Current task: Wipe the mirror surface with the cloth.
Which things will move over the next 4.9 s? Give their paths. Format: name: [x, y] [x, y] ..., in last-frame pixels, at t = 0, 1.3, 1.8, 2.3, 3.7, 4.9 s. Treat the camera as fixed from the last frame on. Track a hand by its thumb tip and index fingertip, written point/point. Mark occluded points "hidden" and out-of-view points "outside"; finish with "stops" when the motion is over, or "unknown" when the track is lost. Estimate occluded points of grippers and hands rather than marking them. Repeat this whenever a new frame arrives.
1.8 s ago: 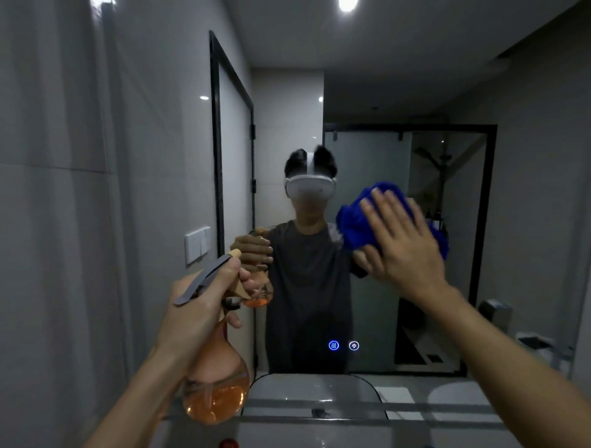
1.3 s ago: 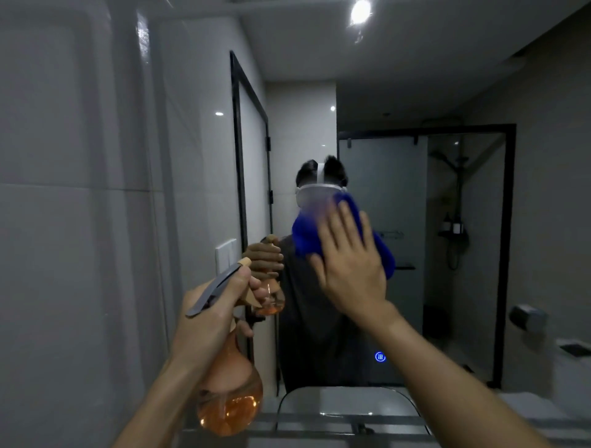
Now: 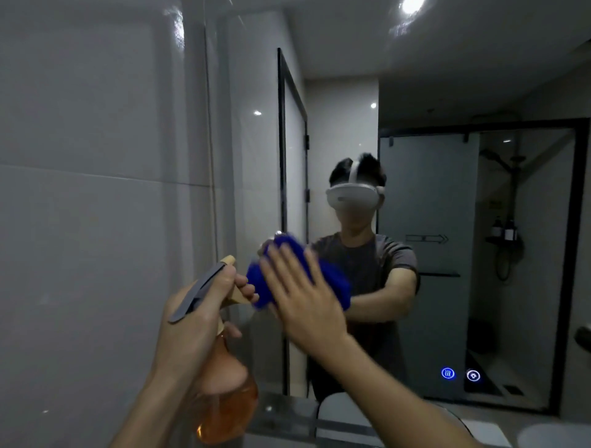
blue cloth: [297, 274] [302, 301] [260, 175] [258, 326] [515, 362] outside
orange spray bottle: [222, 369] [180, 414] [160, 425] [160, 423] outside outside
left hand: [233, 267]/[249, 283] [195, 300]/[208, 318] [185, 311]/[201, 307] [179, 310]/[199, 307] [362, 388]/[376, 403] outside
right hand: [274, 301]/[268, 259] [284, 323]/[277, 284] [231, 187]/[246, 147] [254, 354]/[227, 317] [507, 379]/[508, 319] outside

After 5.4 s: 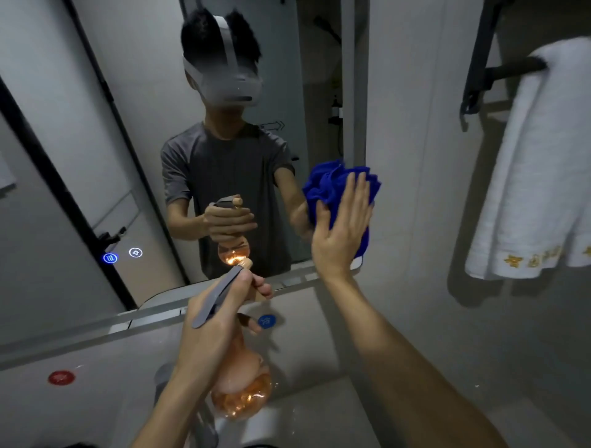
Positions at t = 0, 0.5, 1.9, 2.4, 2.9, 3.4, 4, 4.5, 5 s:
blue cloth: [344, 201] [342, 237] [271, 244] [245, 190] [204, 308] [239, 152] [86, 307] [218, 263] [212, 179]
orange spray bottle: [237, 356] [231, 354] [122, 414] [75, 420] [57, 411] [51, 403] outside outside outside
left hand: [245, 275]/[264, 284] [244, 273]/[256, 284] [143, 320]/[163, 330] [108, 324]/[130, 333] [75, 321]/[106, 322] [62, 317]/[92, 320] outside [1, 338]/[28, 338] outside/[3, 344]
right hand: [325, 197]/[353, 175] [331, 250]/[337, 217] [258, 263]/[253, 225] [230, 206]/[227, 160] [198, 324]/[172, 306] [231, 167]/[244, 121] [71, 326]/[27, 307] [224, 272]/[202, 241] [208, 188]/[217, 140]

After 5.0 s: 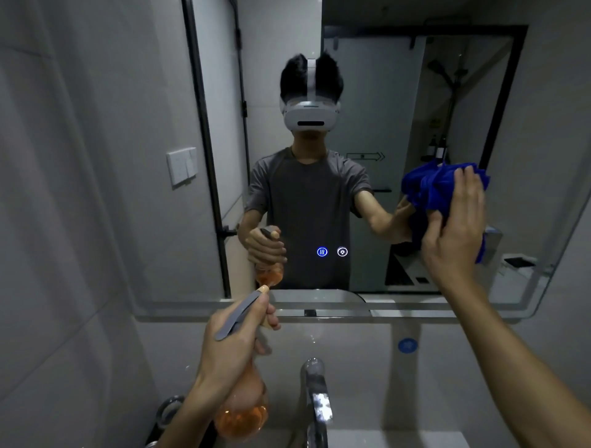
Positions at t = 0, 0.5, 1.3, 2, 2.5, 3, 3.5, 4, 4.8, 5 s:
blue cloth: [447, 203] [310, 174] [303, 157] [291, 296] [289, 162] [252, 171] [240, 308] [206, 178] [122, 179] [128, 235]
orange spray bottle: [242, 381] [213, 376] [187, 374] [186, 386] [118, 383] [90, 368] [95, 369] [78, 357] [51, 388] [54, 398]
left hand: [263, 298]/[275, 302] [227, 295]/[240, 298] [204, 298]/[222, 301] [205, 300]/[219, 305] [151, 294]/[164, 297] [115, 283]/[131, 294] [104, 295]/[128, 299] [83, 274]/[109, 282] [64, 307]/[90, 313] [71, 315]/[97, 318]
right hand: [440, 210]/[465, 171] [297, 183]/[301, 139] [300, 168]/[287, 133] [280, 307]/[259, 286] [280, 171]/[275, 135] [236, 179]/[250, 138] [232, 314]/[210, 298] [191, 187]/[198, 146] [115, 199]/[87, 155] [121, 253]/[82, 221]

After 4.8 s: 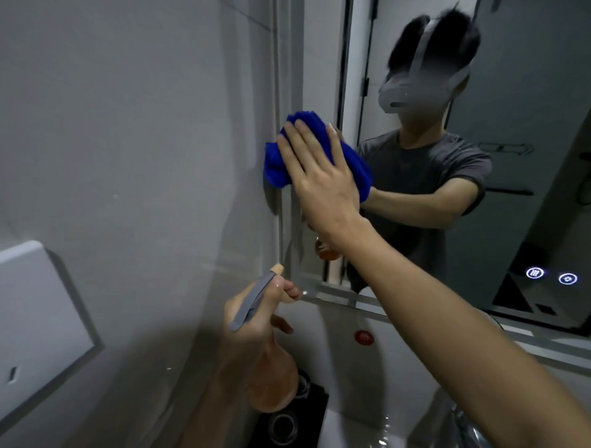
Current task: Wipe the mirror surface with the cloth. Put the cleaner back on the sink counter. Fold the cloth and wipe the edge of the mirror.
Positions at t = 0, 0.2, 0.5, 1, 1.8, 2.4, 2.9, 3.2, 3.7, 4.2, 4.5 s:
blue cloth: [314, 159] [308, 215] [319, 293] [347, 426] outside outside outside outside outside outside outside
orange spray bottle: [270, 357] [272, 368] [265, 384] outside outside outside outside outside outside outside hidden
left hand: [277, 281]/[292, 291] [283, 291]/[297, 297] [278, 299]/[287, 300] [247, 383]/[270, 383] outside outside outside outside outside outside outside
right hand: [301, 178]/[292, 132] [297, 232]/[274, 196] [305, 315]/[280, 290] [356, 407]/[351, 361] outside outside outside outside outside outside outside

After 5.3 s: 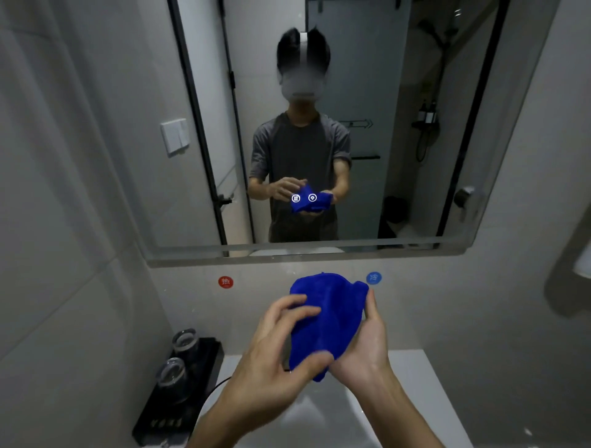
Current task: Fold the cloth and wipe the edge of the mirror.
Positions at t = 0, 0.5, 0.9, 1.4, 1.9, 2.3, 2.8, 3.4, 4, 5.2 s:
blue cloth: [326, 320] [297, 287] [280, 289] [305, 292] [433, 154] outside outside outside outside [519, 7]
left hand: [335, 355]/[323, 303] [268, 283]/[281, 269] [245, 259]/[264, 257] [285, 284]/[280, 246] [440, 168]/[424, 127] outside outside outside outside [496, 43]/outside
right hand: [365, 284]/[317, 290] [323, 284]/[307, 278] [317, 264]/[308, 259] [331, 286]/[337, 258] [437, 198]/[446, 138] outside outside outside outside [524, 41]/outside

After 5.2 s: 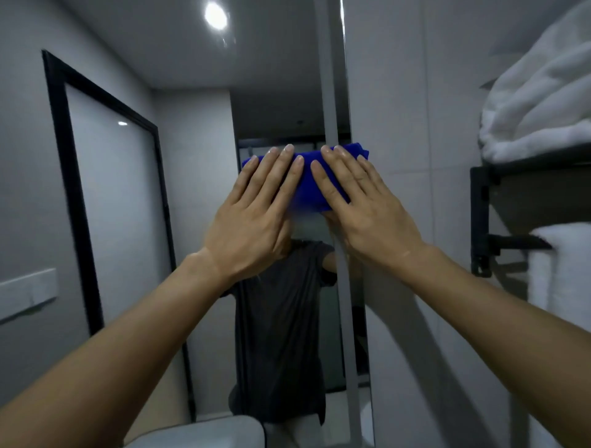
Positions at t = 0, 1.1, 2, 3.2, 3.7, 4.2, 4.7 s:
blue cloth: [306, 176] [331, 427] outside [188, 9] outside outside [198, 9]
left hand: [294, 209]/[294, 159] outside/[321, 418] outside [151, 65]/outside outside outside [179, 32]/outside
right hand: [333, 204]/[322, 160] outside/[343, 411] outside [232, 32]/outside outside outside [232, 43]/outside

